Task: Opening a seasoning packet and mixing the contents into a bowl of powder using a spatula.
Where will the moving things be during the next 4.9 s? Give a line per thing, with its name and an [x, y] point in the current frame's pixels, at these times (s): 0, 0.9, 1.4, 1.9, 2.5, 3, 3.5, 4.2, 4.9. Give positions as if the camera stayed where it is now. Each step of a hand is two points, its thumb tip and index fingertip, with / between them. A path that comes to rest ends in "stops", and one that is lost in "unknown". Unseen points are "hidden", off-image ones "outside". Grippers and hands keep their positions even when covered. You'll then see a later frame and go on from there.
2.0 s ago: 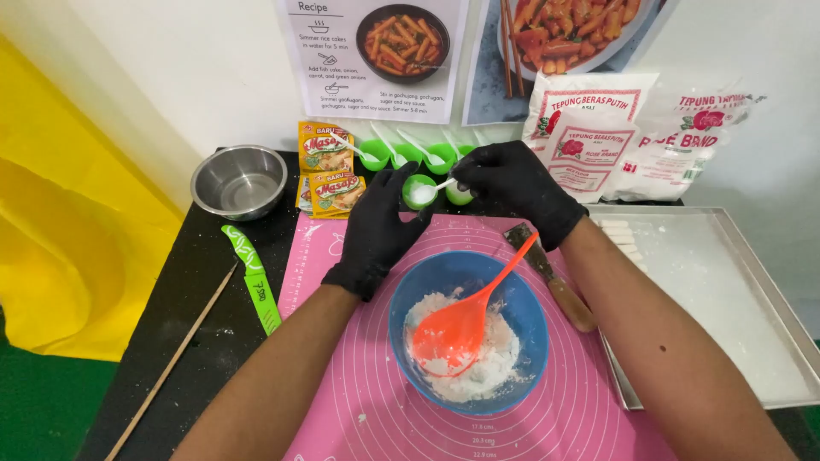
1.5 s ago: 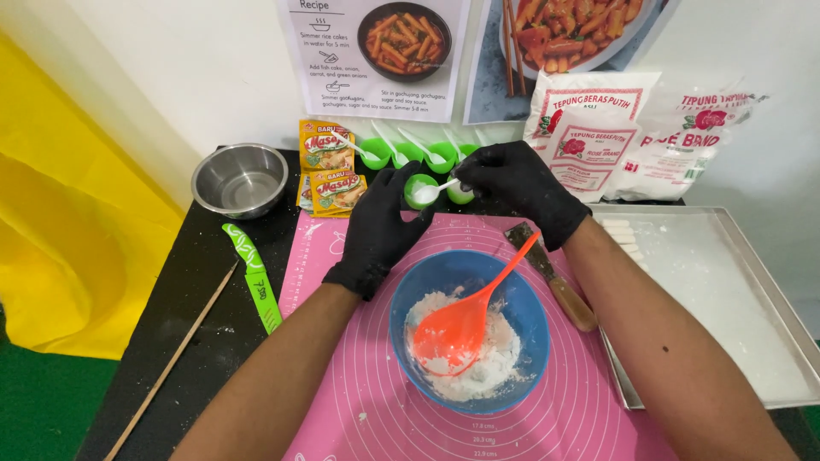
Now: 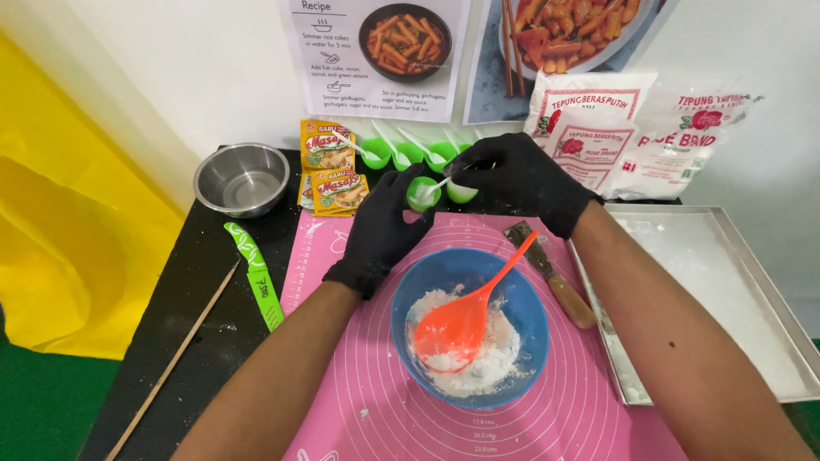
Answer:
yellow seasoning packet: [340, 193] [340, 193] [340, 193] [344, 197] [342, 221] [465, 235] [505, 221] [466, 217] [480, 221]
left hand: [431, 210]/[422, 163] [424, 193]/[404, 160] [350, 176]/[355, 154] [347, 214]/[336, 218] [324, 214]/[329, 188] [436, 196]/[432, 190] [487, 184]/[454, 209] [487, 200]/[478, 184] [487, 184]/[456, 202]
right hand: [445, 182]/[451, 168] [530, 241]/[520, 225] [523, 283]/[506, 239] [528, 277]/[507, 232] [521, 284]/[502, 238] [474, 255]/[503, 138] [497, 220]/[499, 185] [502, 207]/[514, 198] [482, 237]/[472, 206]

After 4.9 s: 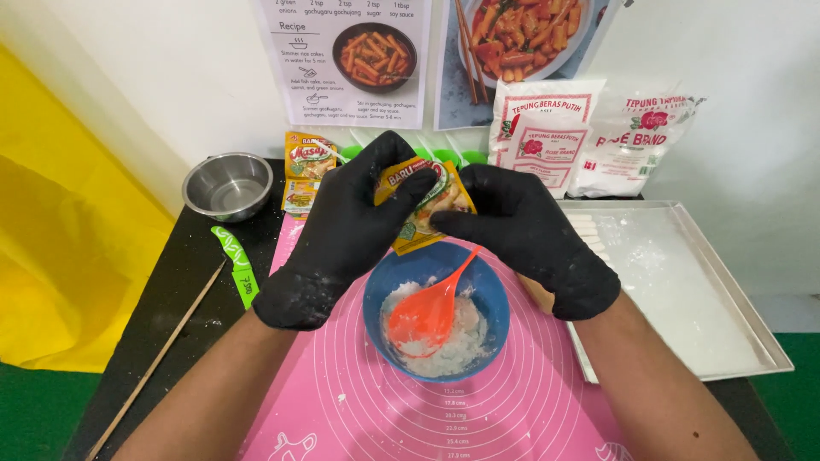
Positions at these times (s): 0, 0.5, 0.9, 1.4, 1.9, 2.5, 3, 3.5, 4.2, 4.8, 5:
yellow seasoning packet: [427, 205] [451, 266] [447, 215] [449, 232] [440, 241] [442, 232] [432, 239] [437, 233] [433, 252] stops
left hand: [431, 172]/[407, 190] [437, 245]/[427, 235] [430, 251]/[424, 238] [433, 237]/[405, 231] [439, 268]/[445, 229] [436, 249]/[432, 234] [430, 255]/[432, 235] [431, 251]/[423, 238] [416, 251]/[409, 246] [419, 251]/[396, 256] [430, 254]/[415, 252]
right hand: [433, 221]/[426, 196] [442, 247]/[447, 215] [456, 218]/[462, 166] [452, 229]/[463, 215] [429, 261]/[430, 234] [447, 245]/[453, 237] [435, 256]/[433, 236] [439, 248]/[445, 237] [429, 264]/[432, 248] [427, 266]/[425, 244] [431, 276]/[432, 251]

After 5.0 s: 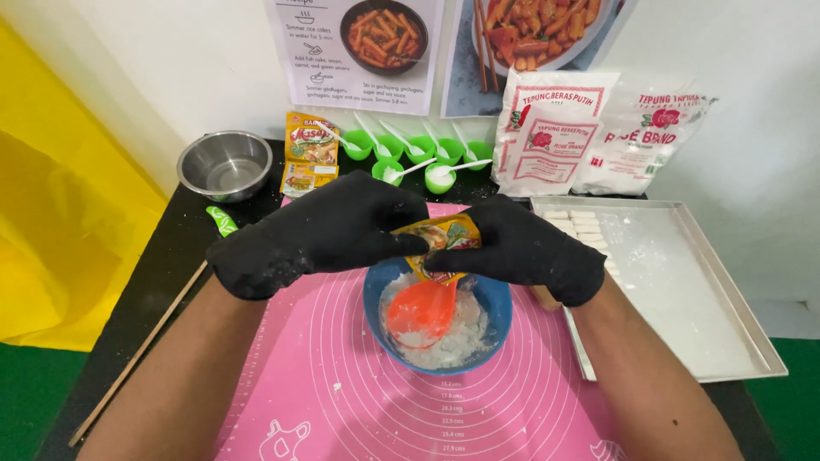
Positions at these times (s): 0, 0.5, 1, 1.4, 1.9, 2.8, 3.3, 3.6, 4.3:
left hand: [437, 244]/[420, 242] [418, 230]/[404, 233] [414, 248]/[387, 246] [427, 277]/[393, 269] [430, 267]/[404, 265] [412, 254]/[386, 256] [421, 261]/[405, 257] [418, 259]/[412, 255] [413, 257]/[382, 253]
right hand: [435, 266]/[436, 241] [431, 233]/[446, 236] [432, 259]/[432, 241] [432, 278]/[428, 259] [439, 282]/[438, 268] [436, 274]/[430, 253] [437, 269]/[432, 252] [441, 270]/[440, 255] [439, 249]/[445, 235]

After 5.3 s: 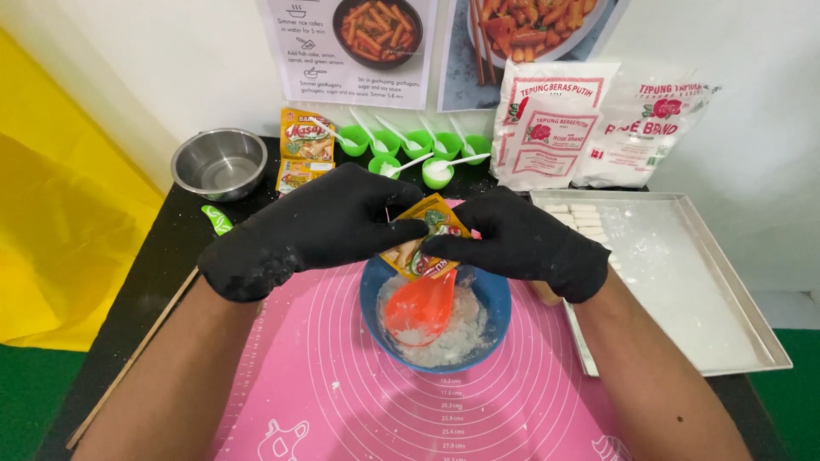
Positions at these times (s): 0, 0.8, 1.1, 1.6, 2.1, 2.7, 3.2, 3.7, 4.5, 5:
left hand: [430, 224]/[427, 223] [425, 253]/[422, 229] [416, 249]/[410, 226] [420, 224]/[396, 232] [423, 222]/[405, 229] [425, 224]/[413, 232] [427, 223]/[409, 232] [426, 222]/[418, 230] [428, 228]/[416, 235] [438, 253]/[420, 243]
right hand: [427, 249]/[429, 242] [438, 239]/[460, 247] [441, 237]/[443, 229] [433, 242]/[455, 244] [437, 242]/[438, 231] [430, 248]/[435, 238] [436, 246]/[456, 245] [435, 243]/[440, 237] [437, 249]/[443, 242] [428, 257]/[438, 244]

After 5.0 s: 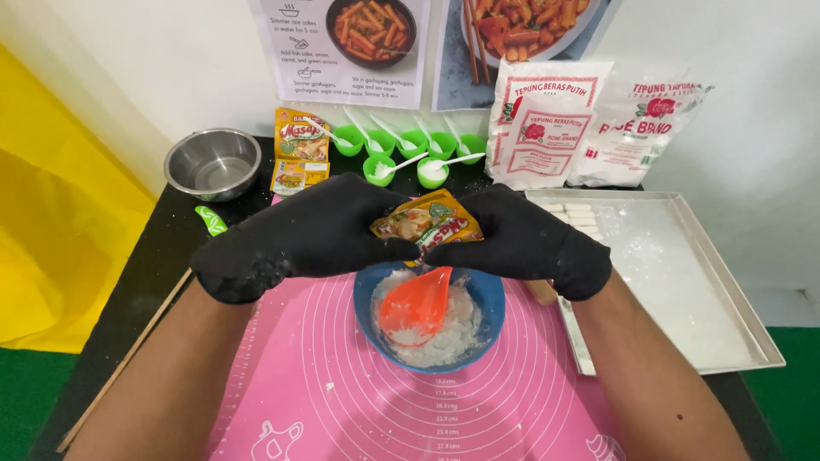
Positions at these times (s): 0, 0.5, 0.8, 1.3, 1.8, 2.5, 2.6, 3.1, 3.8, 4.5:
yellow seasoning packet: [428, 225] [422, 224] [427, 231] [425, 236] [426, 237] [427, 248] [429, 249] [426, 247] [428, 244] [429, 227]
left hand: [430, 253]/[413, 243] [425, 248]/[408, 243] [423, 259]/[408, 262] [419, 264]/[385, 258] [420, 261]/[383, 256] [418, 265]/[367, 255] [421, 276]/[367, 260] [419, 262]/[363, 251] [415, 263]/[374, 260] [414, 226]/[422, 217]
right hand: [421, 257]/[432, 244] [424, 240]/[428, 226] [422, 265]/[424, 246] [422, 259]/[423, 248] [427, 263]/[422, 244] [417, 279]/[418, 257] [415, 286]/[414, 264] [414, 278]/[417, 261] [413, 265]/[421, 254] [421, 247]/[419, 227]

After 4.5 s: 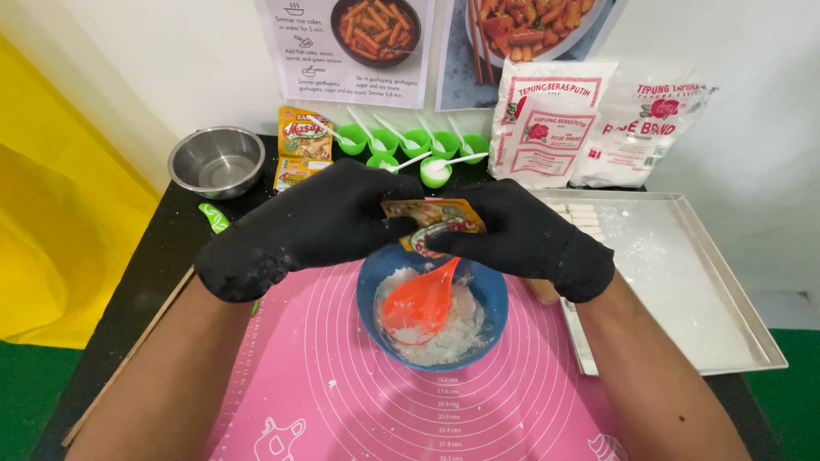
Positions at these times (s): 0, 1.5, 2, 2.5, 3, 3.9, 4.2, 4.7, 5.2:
yellow seasoning packet: [433, 225] [434, 238] [433, 240] [433, 245] [424, 246] [304, 166] [313, 181] [294, 184] [294, 184]
orange plastic spatula: [427, 296] [427, 296] [427, 296] [427, 296] [427, 296] [427, 296] [427, 296] [428, 294] [435, 262]
left hand: [419, 225]/[427, 216] [418, 218]/[422, 209] [421, 219]/[419, 216] [421, 220]/[418, 215] [417, 220]/[416, 211] [288, 145]/[284, 135] [300, 166]/[298, 159] [419, 171]/[424, 152] [399, 255]/[431, 224]
right hand: [425, 246]/[423, 226] [424, 255]/[423, 241] [419, 252]/[423, 246] [426, 255]/[433, 252] [431, 246]/[433, 232] [414, 240]/[422, 238] [418, 256]/[427, 246] [433, 285]/[437, 273] [460, 254]/[450, 246]

